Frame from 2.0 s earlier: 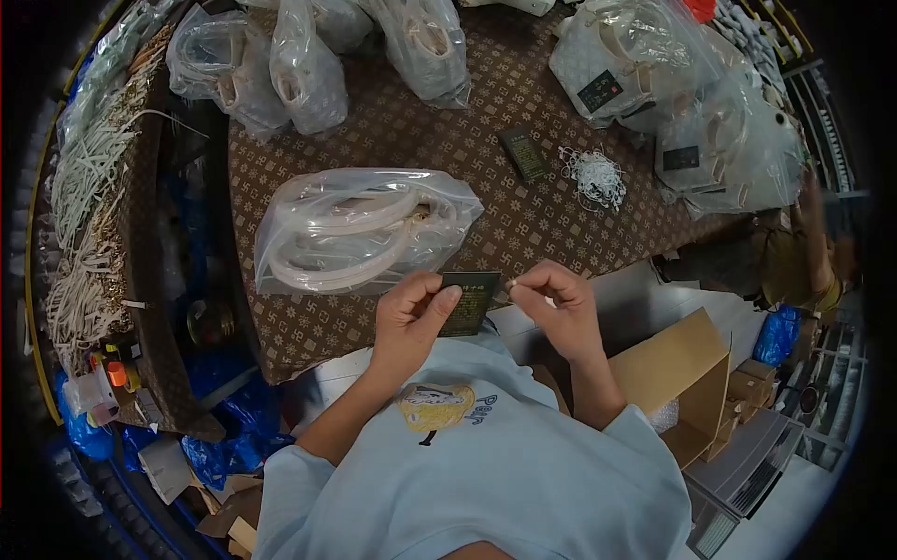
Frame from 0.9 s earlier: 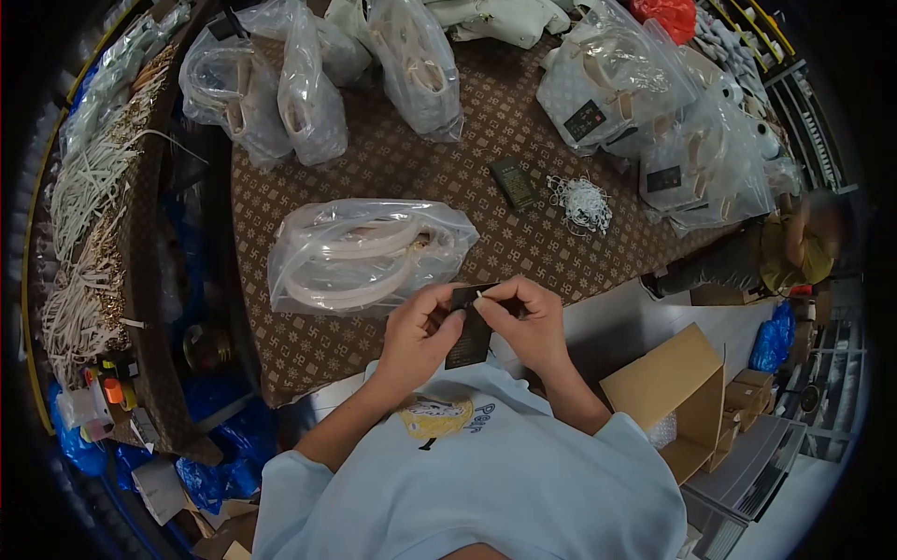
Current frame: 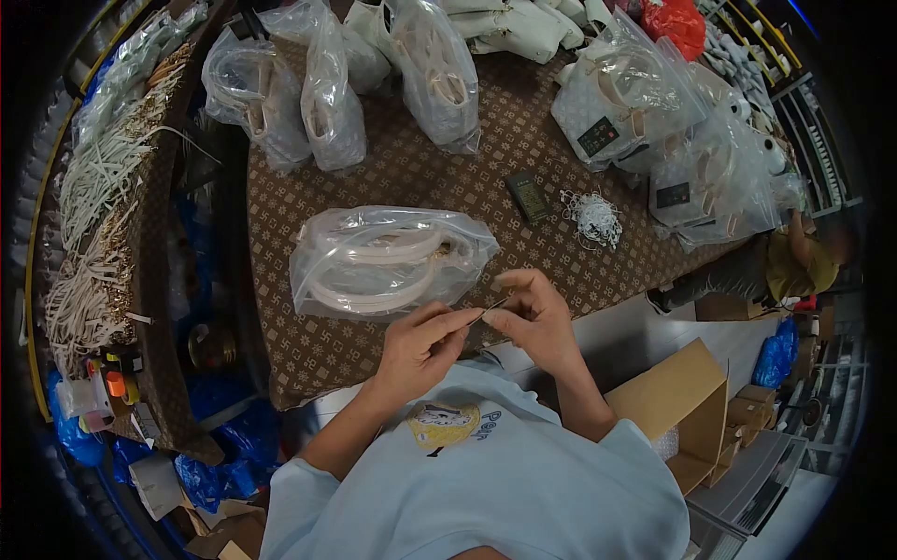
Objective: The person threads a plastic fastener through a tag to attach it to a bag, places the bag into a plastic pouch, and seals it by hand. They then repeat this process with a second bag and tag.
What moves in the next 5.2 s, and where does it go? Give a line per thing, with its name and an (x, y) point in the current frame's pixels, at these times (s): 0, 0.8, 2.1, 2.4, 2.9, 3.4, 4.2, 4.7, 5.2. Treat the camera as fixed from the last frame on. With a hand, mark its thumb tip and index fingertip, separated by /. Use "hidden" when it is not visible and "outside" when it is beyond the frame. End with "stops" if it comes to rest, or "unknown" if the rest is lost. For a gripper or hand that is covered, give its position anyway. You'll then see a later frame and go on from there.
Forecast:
white handbag in clear plastic pouch: (387, 260) (387, 260) (388, 253) (378, 248) (368, 246) stops
dark green tag: (479, 322) hidden hidden hidden hidden hidden (406, 307) stops
white plastic fastener: (488, 309) hidden hidden hidden hidden hidden (417, 287) (419, 295) (419, 299)
left hand: (459, 333)/(475, 307) (481, 329)/(489, 319) (403, 265)/(403, 250) (402, 286)/(398, 276) (462, 326)/(447, 306) (462, 292)/(458, 285) (413, 299)/(404, 288) (409, 297)/(417, 293) (411, 302)/(416, 295)
right hand: (492, 306)/(496, 300) (488, 336)/(478, 320) (425, 317)/(403, 292) (417, 293)/(406, 267) (428, 279)/(432, 274) (441, 274)/(442, 275) (426, 292)/(430, 280) (433, 292)/(433, 284) (429, 301)/(432, 287)

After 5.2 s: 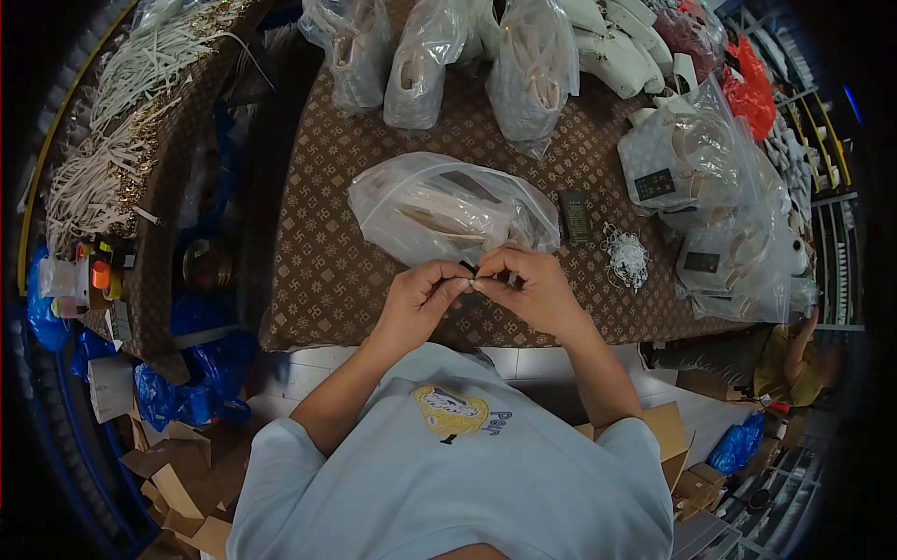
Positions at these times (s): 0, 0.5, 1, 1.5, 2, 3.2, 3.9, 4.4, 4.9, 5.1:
white handbag in clear plastic pouch: (450, 210) (454, 213) (451, 216) (443, 212) (464, 205) (497, 211) (496, 220) (510, 226) stops
dark green tag: (468, 291) (470, 293) (443, 250) (457, 260) hidden hidden (540, 286) hidden hidden hidden
white plastic fastener: (471, 281) (505, 263) hidden hidden hidden hidden hidden hidden hidden hidden
left hand: (462, 282)/(468, 276) (434, 261)/(435, 233) (403, 309)/(414, 293) (408, 300)/(422, 290) (417, 277)/(426, 263) (372, 184)/(379, 153) (320, 188)/(324, 178) (349, 204)/(361, 155) (332, 190)/(326, 170) (332, 199)/(328, 175)
right hand: (481, 286)/(489, 273) (494, 278)/(491, 259) (494, 253)/(499, 246) (515, 251)/(509, 233) (574, 192)/(576, 169) (619, 240)/(610, 220) (645, 200)/(645, 202) (639, 237)/(643, 222) (659, 234)/(660, 222) (644, 267)/(652, 238)

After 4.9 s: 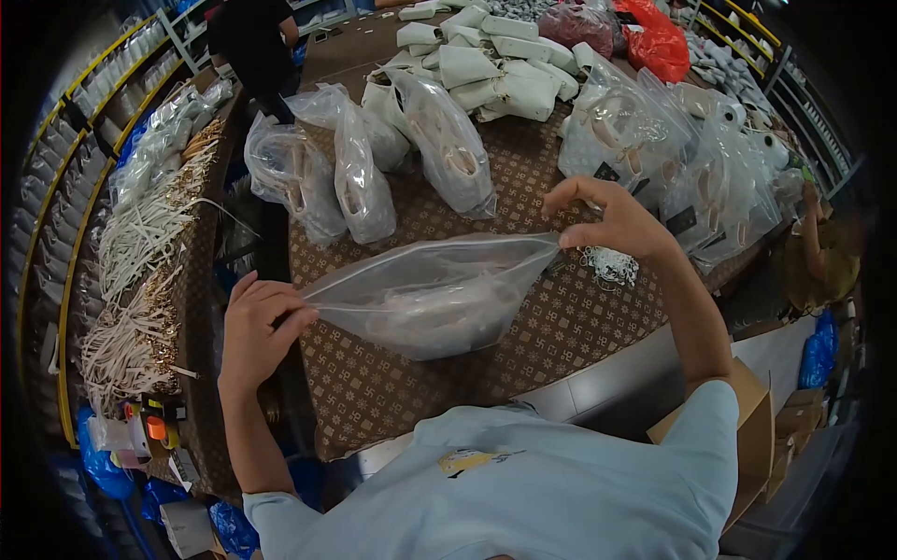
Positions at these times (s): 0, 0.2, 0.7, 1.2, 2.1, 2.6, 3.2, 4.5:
white handbag in clear plastic pouch: (432, 298) (436, 299) (445, 301) (408, 287) (429, 314) (408, 323) (382, 337) (392, 367)
left hand: (312, 318)/(304, 307) (314, 324)/(306, 309) (303, 315)/(299, 298) (544, 255)/(546, 241) (371, 300)/(366, 293) (347, 340)/(292, 319) (411, 321)/(340, 290) (226, 339)/(231, 346)
right hand: (560, 241)/(563, 229) (567, 273)/(566, 245) (558, 256)/(568, 248) (563, 254)/(569, 239) (549, 244)/(557, 239) (535, 207)/(516, 208) (407, 339)/(364, 282) (385, 377)/(381, 355)

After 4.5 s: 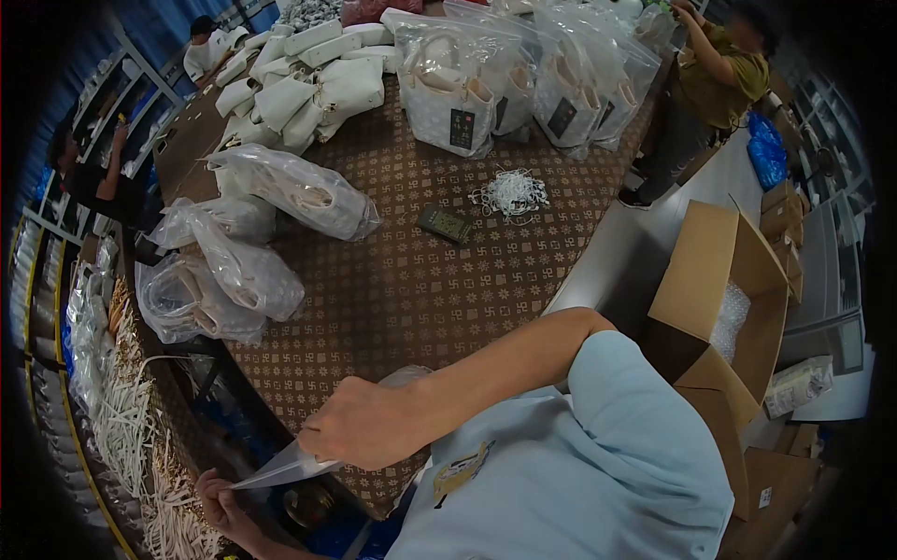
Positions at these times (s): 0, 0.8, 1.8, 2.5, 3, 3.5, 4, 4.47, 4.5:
white handbag in clear plastic pouch: (357, 427) (567, 149) (589, 133) (589, 133) (565, 113) stops
white handbag in clear plastic pouch: (306, 193) (306, 193) (306, 193) (306, 193) (306, 193) (289, 185) (355, 261) (351, 380) (359, 374)
dark green tag: hidden (602, 200) (601, 176) (601, 176) (580, 153) stops
pile of white plastic fasteners: (513, 193) (513, 193) (517, 171) (503, 227) stops
left hand: (220, 485)/(230, 486) (380, 354)/(380, 348) (426, 370)/(422, 365) (421, 367)/(420, 362) (420, 365)/(415, 362) (416, 366)/(412, 362) (289, 374)/(267, 360) (252, 407)/(257, 396) (253, 408)/(258, 398)
right hand: (343, 452)/(327, 437) (603, 130)/(606, 119) (531, 182)/(536, 143) (585, 200)/(622, 198) (556, 167)/(601, 166) (289, 196)/(303, 154) (363, 227)/(358, 213) (387, 347)/(356, 315) (386, 354)/(349, 317)

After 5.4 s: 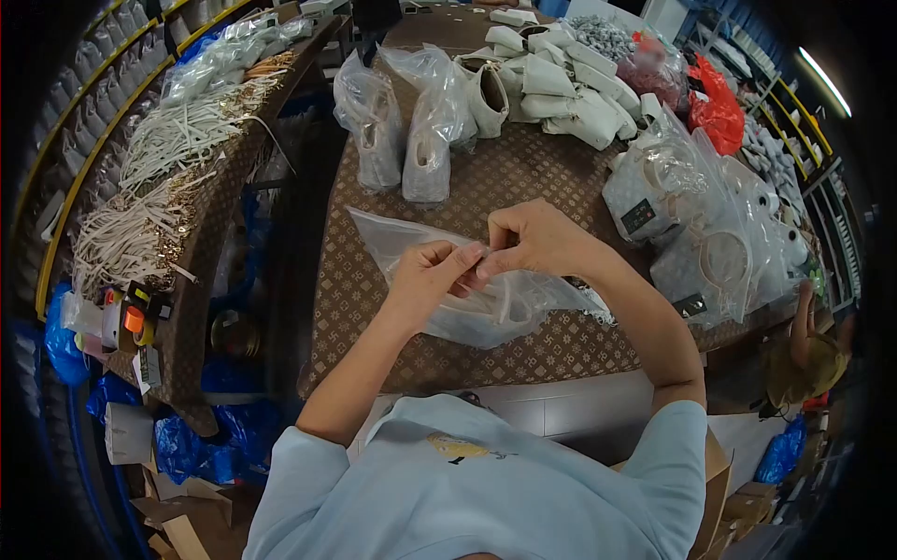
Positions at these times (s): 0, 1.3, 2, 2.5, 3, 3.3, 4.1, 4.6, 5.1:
white handbag in clear plastic pouch: (469, 291) (468, 272) (469, 290) (463, 291) (463, 263) (472, 272) (464, 283) stops
dark green tag: hidden hidden hidden hidden hidden (573, 254) (545, 310) (533, 345) (571, 363)
left hand: (473, 250)/(482, 262) (475, 323)/(478, 331) (495, 276)/(499, 257) (497, 295)/(494, 277) (483, 270)/(477, 271) (514, 282)/(513, 267) (537, 321)/(527, 324) (527, 335)/(530, 334) (561, 335)/(572, 339)
right hand: (488, 272)/(510, 255) (518, 190)/(525, 185) (487, 245)/(489, 225) (484, 234)/(483, 223) (566, 249)/(577, 246) (567, 269)/(588, 265) (546, 336)/(564, 310) (623, 311)/(628, 315) (607, 317)/(611, 319)

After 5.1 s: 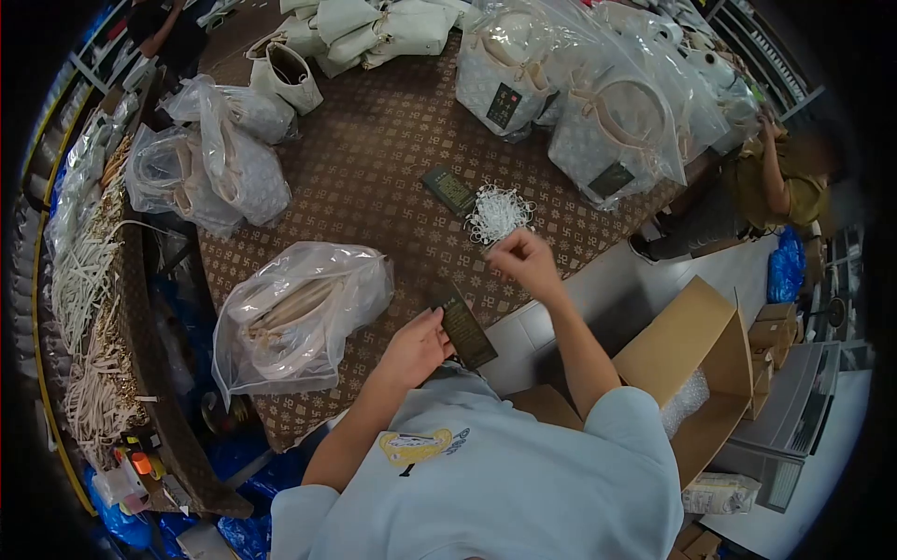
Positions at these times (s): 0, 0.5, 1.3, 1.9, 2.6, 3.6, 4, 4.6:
white handbag in clear plastic pouch: (300, 316) (300, 316) (300, 316) (300, 316) (300, 316) (300, 316) (295, 303) (307, 297)
dark green tag: (465, 332) (445, 375) (406, 364) (392, 372) (402, 354) (423, 319) (432, 302) hidden
white plastic fastener: (489, 255) (430, 327) (425, 348) (402, 350) (406, 339) hidden hidden hidden
left hand: (437, 307)/(456, 303) (437, 362)/(432, 367) (400, 357)/(400, 325) (393, 358)/(389, 347) (395, 365)/(391, 338) (372, 366)/(374, 357) (283, 388)/(282, 375) (370, 400)/(371, 385)
right hand: (492, 256)/(499, 254) (440, 330)/(430, 327) (428, 355)/(436, 365) (404, 357)/(407, 354) (411, 350)/(416, 341) (385, 373)/(381, 360) (312, 311)/(319, 300) (305, 283)/(313, 275)

